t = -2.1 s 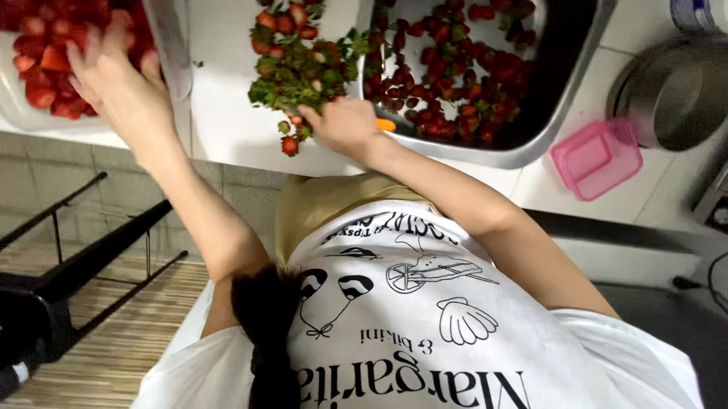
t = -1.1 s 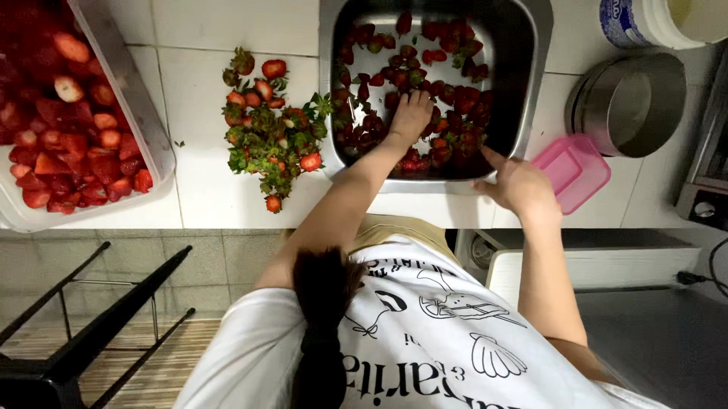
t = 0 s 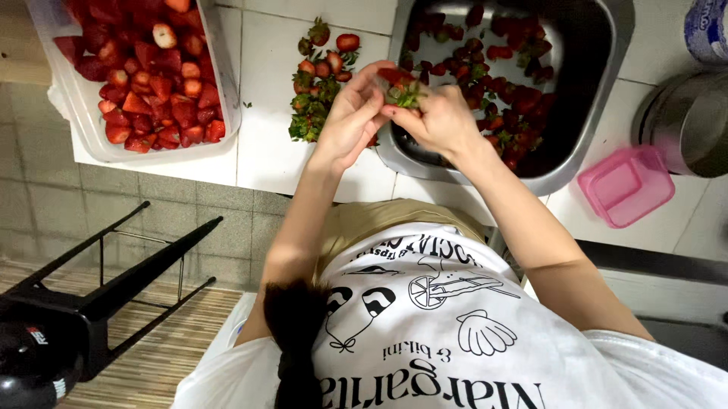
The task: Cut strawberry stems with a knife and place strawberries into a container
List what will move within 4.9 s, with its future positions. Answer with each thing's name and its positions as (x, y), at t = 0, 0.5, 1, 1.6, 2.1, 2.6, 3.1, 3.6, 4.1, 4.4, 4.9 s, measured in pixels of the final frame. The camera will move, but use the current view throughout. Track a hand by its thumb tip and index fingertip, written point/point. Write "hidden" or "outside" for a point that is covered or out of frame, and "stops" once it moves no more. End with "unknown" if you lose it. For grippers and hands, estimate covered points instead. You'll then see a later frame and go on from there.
orange-handled knife: (427, 93) (340, 140) (427, 129) (512, 94) (423, 77) (365, 89) (335, 108) (347, 139) (528, 100) (521, 71) (429, 84)
large red strawberry: (395, 83) (312, 104) hidden hidden hidden hidden hidden hidden hidden hidden hidden
leafy red strawberry: hidden hidden hidden hidden (405, 100) (354, 112) (312, 112) hidden hidden hidden hidden
leafy red strawberry: hidden hidden hidden hidden hidden hidden hidden hidden hidden (507, 79) (404, 108)
left hand: (384, 92)/(391, 68) (296, 104)/(303, 93) (213, 122)/(205, 81) (307, 94)/(316, 67) (377, 100)/(391, 95) (342, 110)/(353, 92) (322, 108)/(319, 82) (111, 50)/(115, 55) (308, 102)/(308, 89) (349, 95)/(355, 85) (392, 111)/(399, 95)
right hand: (387, 109)/(403, 99) (344, 79)/(344, 133) (427, 87)/(424, 122) (499, 99)/(512, 82) (397, 109)/(417, 84) (340, 132)/(378, 117) (332, 119)/(357, 137) (352, 124)/(369, 159) (520, 108)/(532, 92) (495, 85)/(507, 84) (401, 128)/(422, 92)

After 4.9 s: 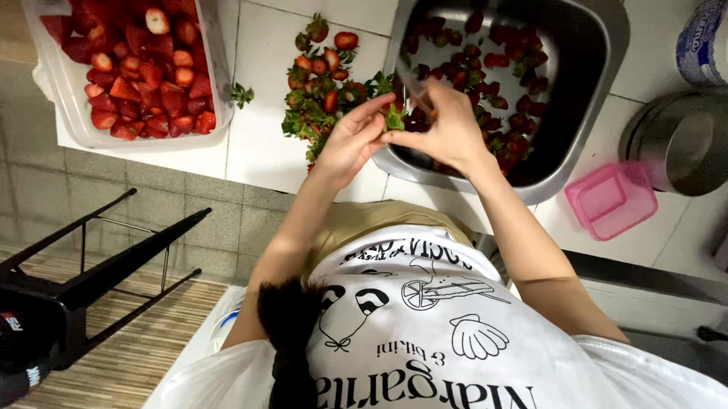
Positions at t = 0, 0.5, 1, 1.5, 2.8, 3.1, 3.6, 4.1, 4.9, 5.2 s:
orange-handled knife: (419, 93) (368, 114) (321, 134) (461, 90) (367, 92) (356, 88) (321, 103) (363, 156) (448, 81) (425, 82)
leafy red strawberry: (392, 115) (375, 109) (265, 94) hidden hidden hidden hidden hidden hidden hidden
pale-topped strawberry: hidden hidden hidden hidden (349, 104) (349, 108) (296, 97) hidden hidden hidden
red strawberry: hidden hidden hidden hidden hidden hidden hidden hidden (429, 93) (392, 108)
left hand: (381, 117)/(389, 101) (358, 111)/(364, 99) (280, 98)/(261, 84) (216, 49)/outside (334, 102)/(347, 83) (338, 107)/(343, 86) (305, 103)/(297, 84) (157, 36)/(114, 18) (375, 115)/(382, 99) (381, 110)/(391, 96)
right hand: (388, 135)/(411, 101) (361, 128)/(387, 124) (316, 100)/(329, 144) (431, 108)/(436, 107) (342, 135)/(378, 100) (336, 126)/(375, 101) (323, 116)/(334, 137) (343, 127)/(342, 152) (422, 103)/(428, 89) (382, 122)/(408, 91)

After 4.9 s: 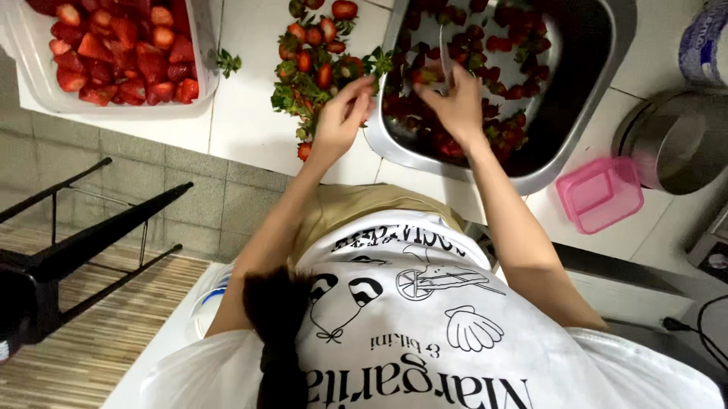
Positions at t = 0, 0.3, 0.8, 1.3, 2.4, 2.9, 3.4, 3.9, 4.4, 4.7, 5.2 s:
orange-handled knife: (446, 66) (423, 66) (373, 83) (348, 126) (456, 100) (411, 86) (461, 98) (433, 78) (429, 69) (418, 113) (380, 78)
red strawberry: (425, 77) (386, 92) (381, 98) (307, 109) hidden hidden hidden hidden hidden hidden hidden
tiny pale strawberry: hidden hidden hidden hidden hidden hidden (425, 87) (350, 85) (262, 84) stops
small red strawberry: hidden hidden hidden hidden hidden hidden hidden hidden hidden (390, 86) (365, 96)
left hand: (368, 98)/(376, 81) (375, 93)/(386, 78) (368, 95)/(378, 80) (311, 110)/(315, 95) (129, 31)/outside (293, 66)/(302, 56) (405, 103)/(416, 90) (301, 69)/(312, 62) (304, 90)/(313, 82) (390, 103)/(389, 70) (364, 101)/(360, 88)
right hand: (418, 88)/(425, 73) (375, 106)/(404, 75) (366, 109)/(385, 108) (344, 78)/(347, 122) (447, 112)/(455, 101) (407, 101)/(415, 81) (437, 88)/(433, 82) (418, 91)/(421, 81) (409, 85)/(421, 70) (402, 78)/(395, 75) (351, 103)/(389, 99)

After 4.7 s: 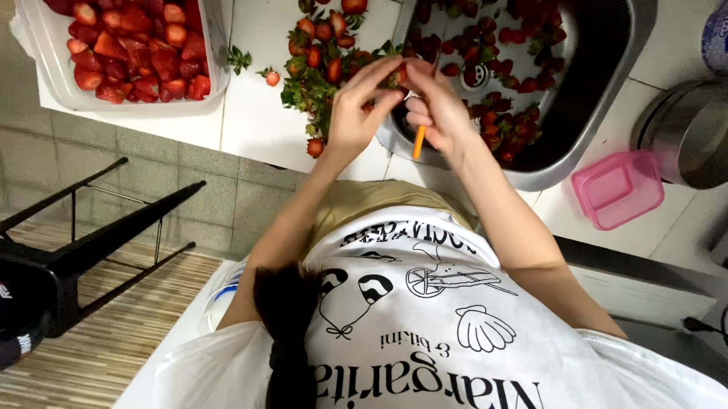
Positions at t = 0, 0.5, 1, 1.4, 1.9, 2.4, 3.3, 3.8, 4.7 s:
orange-handled knife: (428, 105) (388, 68) (364, 78) (342, 103) (403, 112) (451, 68) (395, 73) (344, 86) (441, 39)
small red strawberry: (398, 76) (373, 87) (363, 91) (244, 63) hidden hidden hidden hidden hidden
red strawberry: hidden hidden hidden hidden hidden hidden (383, 87) (284, 37) hidden
left hand: (399, 94)/(397, 59) (372, 92)/(367, 79) (363, 92)/(362, 82) (248, 62)/(246, 53) (233, 37)/(222, 5) (369, 61)/(379, 54) (373, 85)/(381, 73) (292, 53)/(282, 36) (354, 87)/(359, 80)
right hand: (411, 68)/(404, 66) (359, 95)/(398, 90) (358, 92)/(373, 111) (342, 76)/(349, 122) (339, 125)/(349, 67) (446, 85)/(454, 60) (379, 106)/(406, 93) (346, 86)/(356, 117) (422, 53)/(434, 49)

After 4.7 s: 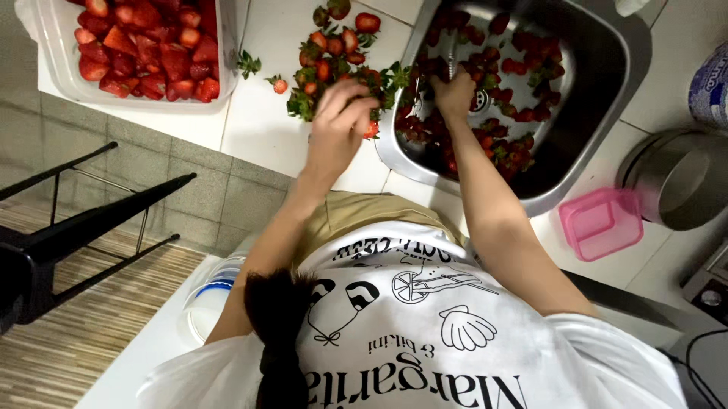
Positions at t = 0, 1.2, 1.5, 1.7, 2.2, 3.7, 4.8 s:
orange-handled knife: (452, 66) (363, 95) (350, 119) (350, 109) (452, 62) (358, 102) (439, 74)
red strawberry: hidden (344, 92) (141, 25) hidden hidden hidden hidden
left hand: (370, 108)/(377, 102) (357, 94)/(362, 78) (150, 3)/outside outside (317, 98)/(331, 88) (320, 68)/(325, 53) (404, 90)/(406, 63)
right hand: (432, 77)/(444, 75) (361, 106)/(372, 119) (323, 120)/(342, 120) (343, 123)/(339, 91) (451, 83)/(453, 61) (368, 96)/(371, 132) (412, 90)/(424, 81)

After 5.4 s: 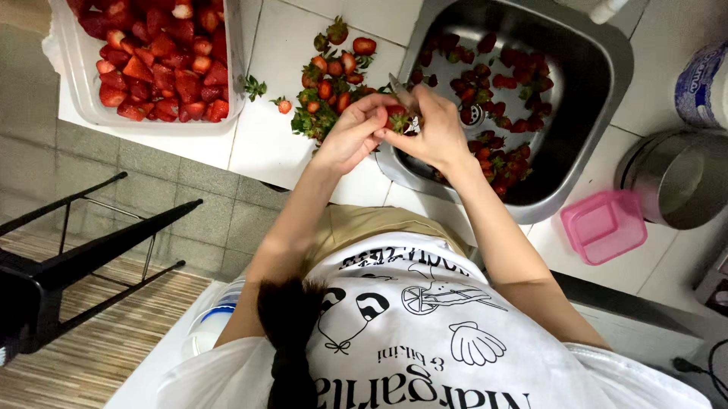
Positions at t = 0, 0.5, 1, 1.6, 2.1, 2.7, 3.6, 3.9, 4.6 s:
orange-handled knife: (405, 98) (379, 128) (356, 154) (416, 107) (444, 122) (403, 109) (352, 144) (429, 110) (437, 135)
dark red strawberry: (397, 118) (390, 109) (148, 57) hidden hidden hidden hidden hidden hidden
left hand: (385, 106)/(395, 102) (379, 106)/(384, 97) (165, 47)/(155, 46) (306, 113)/(313, 103) (395, 114)/(401, 94) (384, 114)/(394, 105) (131, 31)/(107, 3) (242, 72)/(243, 62) (405, 129)/(405, 108)
right hand: (379, 131)/(411, 114) (374, 121)/(390, 113) (358, 108)/(357, 153) (401, 112)/(413, 111) (408, 121)/(413, 118) (379, 134)/(409, 121) (355, 131)/(362, 164) (416, 125)/(417, 112) (406, 115)/(411, 114)

